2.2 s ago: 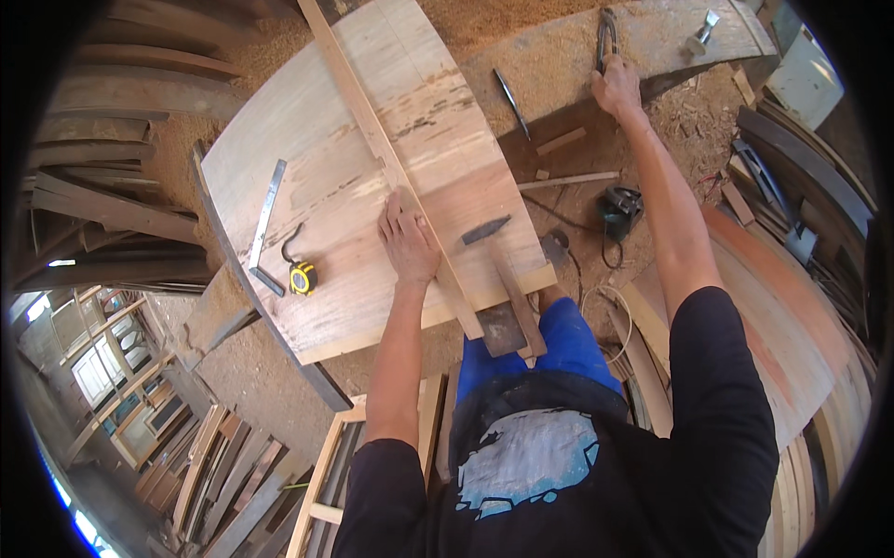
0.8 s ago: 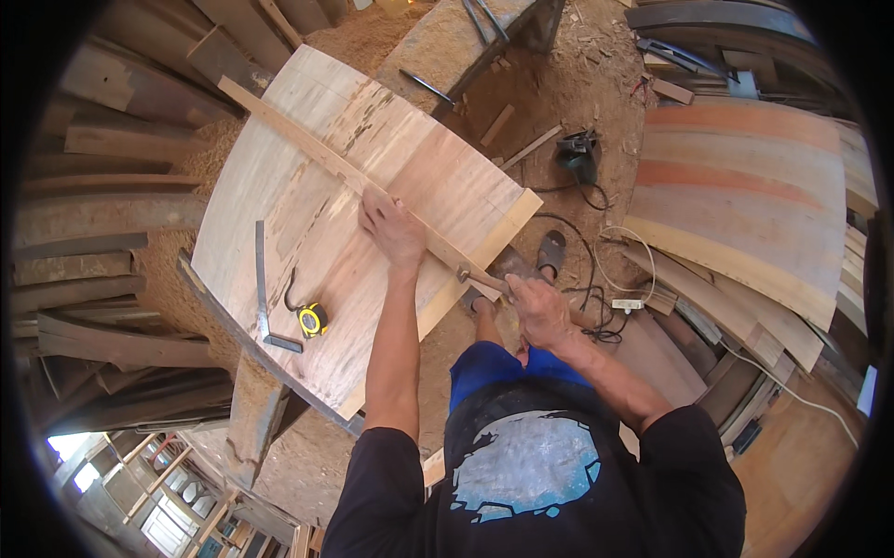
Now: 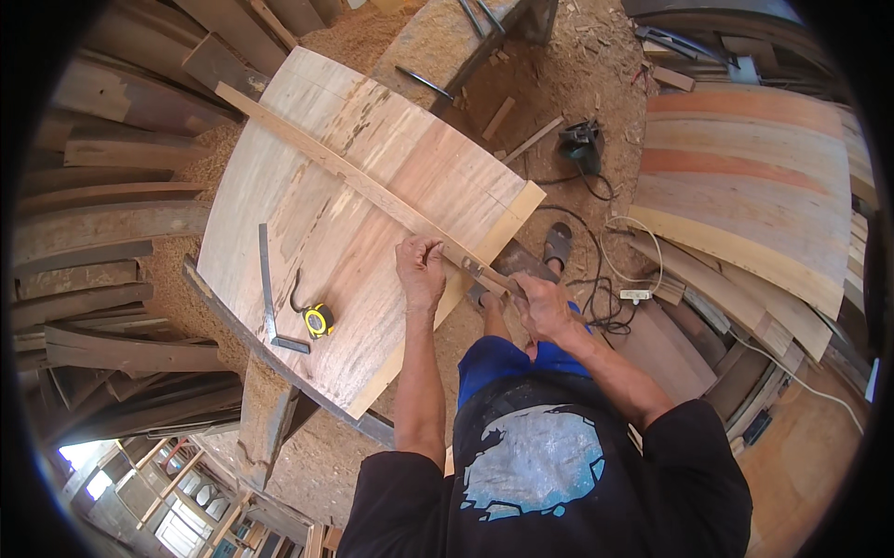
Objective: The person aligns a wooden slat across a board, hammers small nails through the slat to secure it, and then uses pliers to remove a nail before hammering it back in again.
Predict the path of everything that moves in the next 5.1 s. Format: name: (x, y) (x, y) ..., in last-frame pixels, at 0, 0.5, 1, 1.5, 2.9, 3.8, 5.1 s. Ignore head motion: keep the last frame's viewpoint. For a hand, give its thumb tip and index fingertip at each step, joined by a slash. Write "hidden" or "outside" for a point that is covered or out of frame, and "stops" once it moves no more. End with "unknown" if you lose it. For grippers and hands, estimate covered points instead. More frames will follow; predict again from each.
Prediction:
wooden-handled hammer: (506, 283) (503, 282) (504, 280) (485, 279) (507, 258) stops
left hand: (438, 247)/(437, 243) (447, 255)/(446, 251) (453, 255)/(449, 251) (453, 256)/(451, 251) (489, 295)/(487, 298) (480, 281)/(483, 276) (488, 272)/(479, 264)
right hand: (517, 300)/(513, 282) (514, 299)/(513, 283) (513, 299)/(511, 270) (503, 297)/(490, 258) (494, 269)/(503, 265) (495, 270)/(504, 265) (514, 272)/(508, 245)

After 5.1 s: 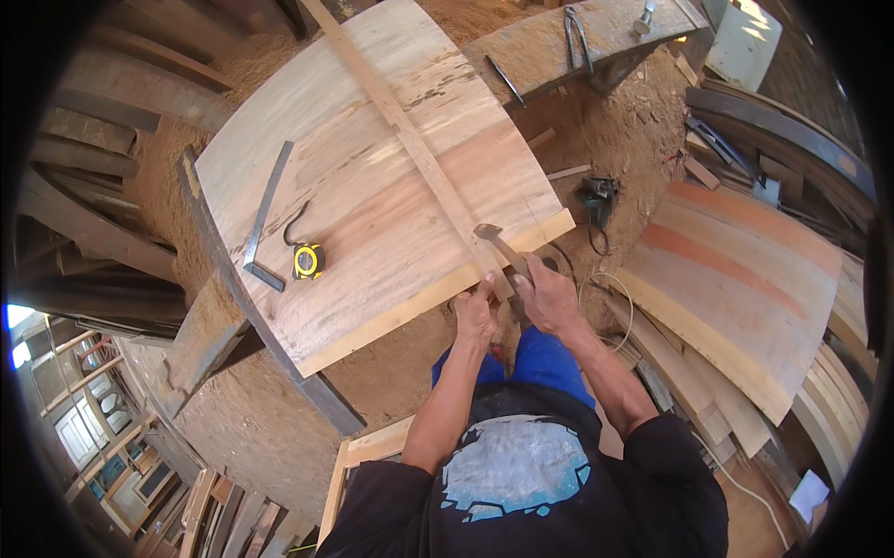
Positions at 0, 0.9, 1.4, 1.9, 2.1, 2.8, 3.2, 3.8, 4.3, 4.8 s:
wooden-handled hammer: (517, 262) (516, 262) (541, 269) (522, 293) (524, 287) (364, 123) (351, 104) (338, 121) (339, 141) (339, 141)
long wooden slat: (413, 144) (412, 139) (406, 146) (407, 140) (391, 144) (383, 106) (376, 94) (372, 95) (376, 92) (381, 105)
left hand: (488, 276)/(481, 266) (487, 274)/(481, 263) (489, 287)/(490, 283) (486, 285)/(489, 282) (480, 287)/(485, 287) (401, 120)/(365, 99) (407, 115)/(379, 96) (405, 118)/(376, 98) (404, 126)/(378, 98) (402, 117)/(370, 92)
right hand: (520, 284)/(524, 257) (521, 276)/(530, 266) (556, 285)/(558, 260) (542, 298)/(528, 274) (542, 293)/(528, 269) (383, 144)/(366, 95) (349, 113)/(337, 83) (343, 119)/(326, 80) (368, 92)/(378, 73) (570, 72)/(581, 61)

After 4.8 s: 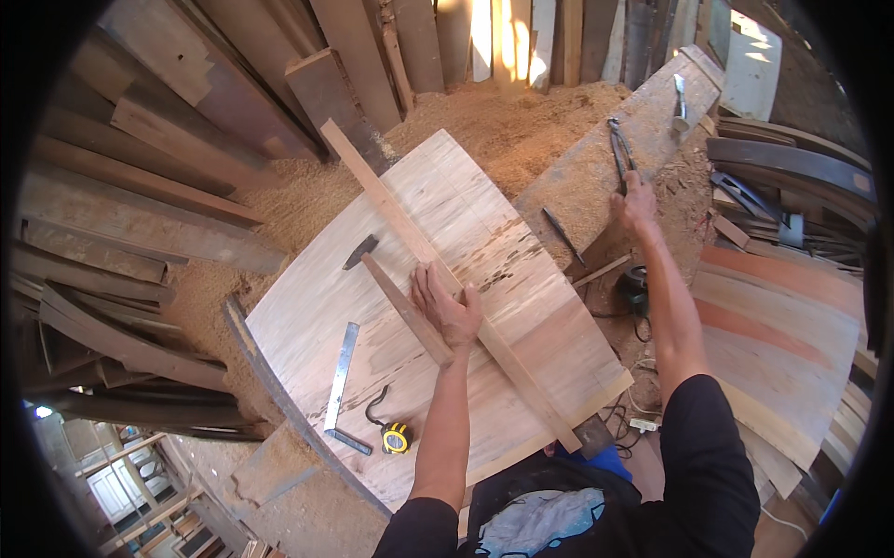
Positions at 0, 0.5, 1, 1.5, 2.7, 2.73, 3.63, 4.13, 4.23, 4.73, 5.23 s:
black metal pincers: (622, 155) (584, 180) (442, 222) (411, 196) (403, 194) (403, 193) (403, 186) (388, 180) (388, 179) (390, 184) (444, 220)
long wooden slat: (447, 279) (448, 277) (455, 278) (458, 271) (443, 265) (444, 264) (441, 259) (438, 259) (438, 258) (436, 257) (443, 262)
left hand: (469, 286)/(432, 262) (467, 288)/(438, 263) (445, 291)/(411, 269) (447, 259)/(421, 237) (427, 256)/(410, 232) (428, 256)/(411, 231) (401, 215)/(395, 196) stops
right hand: (621, 195)/(629, 178) (601, 204)/(595, 205) (464, 223)/(476, 229) (433, 195)/(448, 198) (420, 188)/(436, 184) (418, 185)/(434, 179) (417, 185)/(435, 182) (391, 177)/(412, 172) (392, 178)/(413, 173) (399, 186)/(419, 187) (476, 247)/(484, 241)

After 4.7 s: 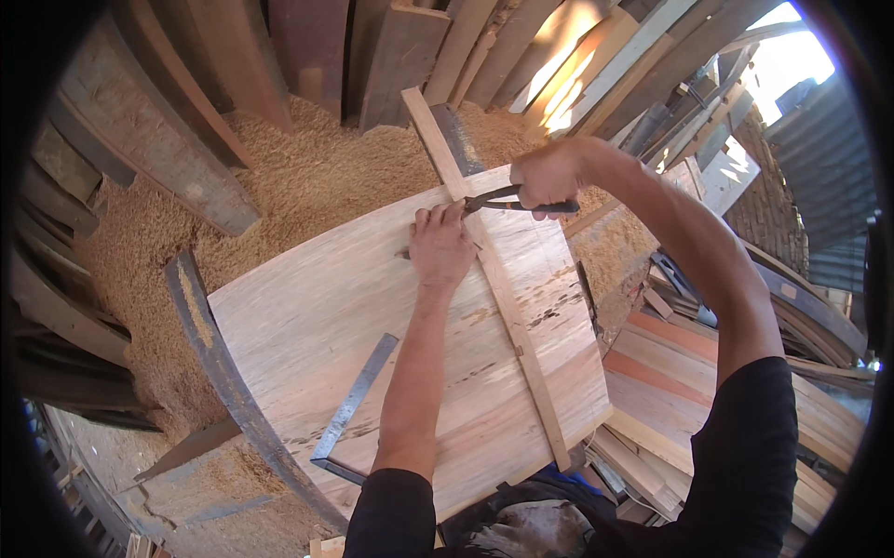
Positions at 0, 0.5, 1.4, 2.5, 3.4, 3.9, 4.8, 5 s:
wooden-handled hammer: (404, 254) (404, 254) (404, 254) (404, 254) (433, 315) (532, 318) (469, 389) (469, 389)
black metal pincers: (513, 199) (512, 247) (503, 270) (554, 319) (561, 329) stops
long wooden slat: (499, 282) (502, 289) (496, 305) (518, 307) stops
left hand: (459, 226)/(460, 203) (453, 222)/(457, 203) (442, 219)/(449, 195) (476, 328)/(481, 322) (414, 209)/(410, 198) (441, 264)/(444, 259) (382, 250)/(380, 242) (406, 239)/(399, 235)
right hand: (526, 207)/(538, 215) (534, 282)/(537, 277) (502, 300)/(501, 303) (559, 359)/(562, 344) (453, 355)/(459, 337) (531, 351)/(544, 343) (511, 326)/(508, 317) (604, 271)/(607, 269)

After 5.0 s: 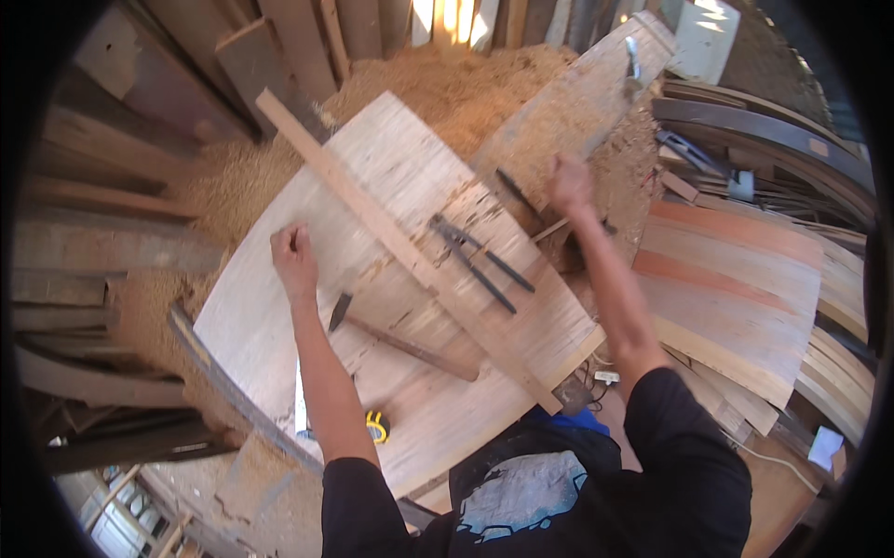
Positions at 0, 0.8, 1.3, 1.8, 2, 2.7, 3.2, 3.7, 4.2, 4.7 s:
wooden-handled hammer: (400, 345) (400, 345) (400, 345) (400, 345) (400, 345) (400, 345) (400, 345) (396, 345) (419, 246) (421, 242)
long wooden slat: (412, 261) (398, 254) (392, 253) stops
left hand: (300, 227)/(298, 225) (303, 160)/(296, 168) (305, 165)/(297, 171) (309, 164)/(304, 171) (309, 165)/(304, 171) (308, 166)/(302, 174) (310, 167)/(304, 176) (312, 168)/(306, 176) (312, 170)/(307, 176) (303, 175)/(302, 174)
right hand: (546, 168)/(552, 164) (420, 293)/(423, 269) (423, 295)/(422, 266) (425, 294)/(424, 266) (425, 293)/(425, 266) (423, 290)/(423, 273) (425, 291)/(425, 275) (432, 369)/(427, 346) (450, 290)/(441, 240) (455, 283)/(443, 237)

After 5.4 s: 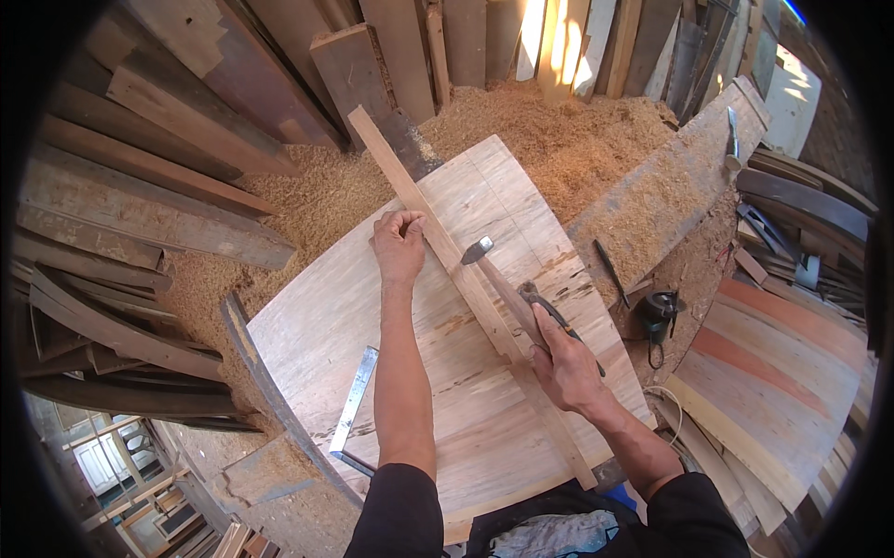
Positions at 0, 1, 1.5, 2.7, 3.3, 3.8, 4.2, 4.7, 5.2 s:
wooden-handled hammer: (517, 304) (476, 251) (473, 251) (492, 275) (464, 227) (490, 222) (493, 234) (443, 295) (443, 282)
left hand: (421, 220)/(418, 219) (423, 222)/(420, 220) (425, 222)/(422, 223) (408, 184)/(396, 196) (408, 184)/(402, 193) (411, 185)/(399, 199) stops
right hand: (536, 353)/(541, 303) (503, 293)/(499, 242) (502, 288)/(495, 243) (499, 314)/(515, 301) (494, 261)/(485, 211) (511, 268)/(510, 215) (519, 276)/(516, 227) (485, 341)/(458, 297) (481, 328)/(461, 284)

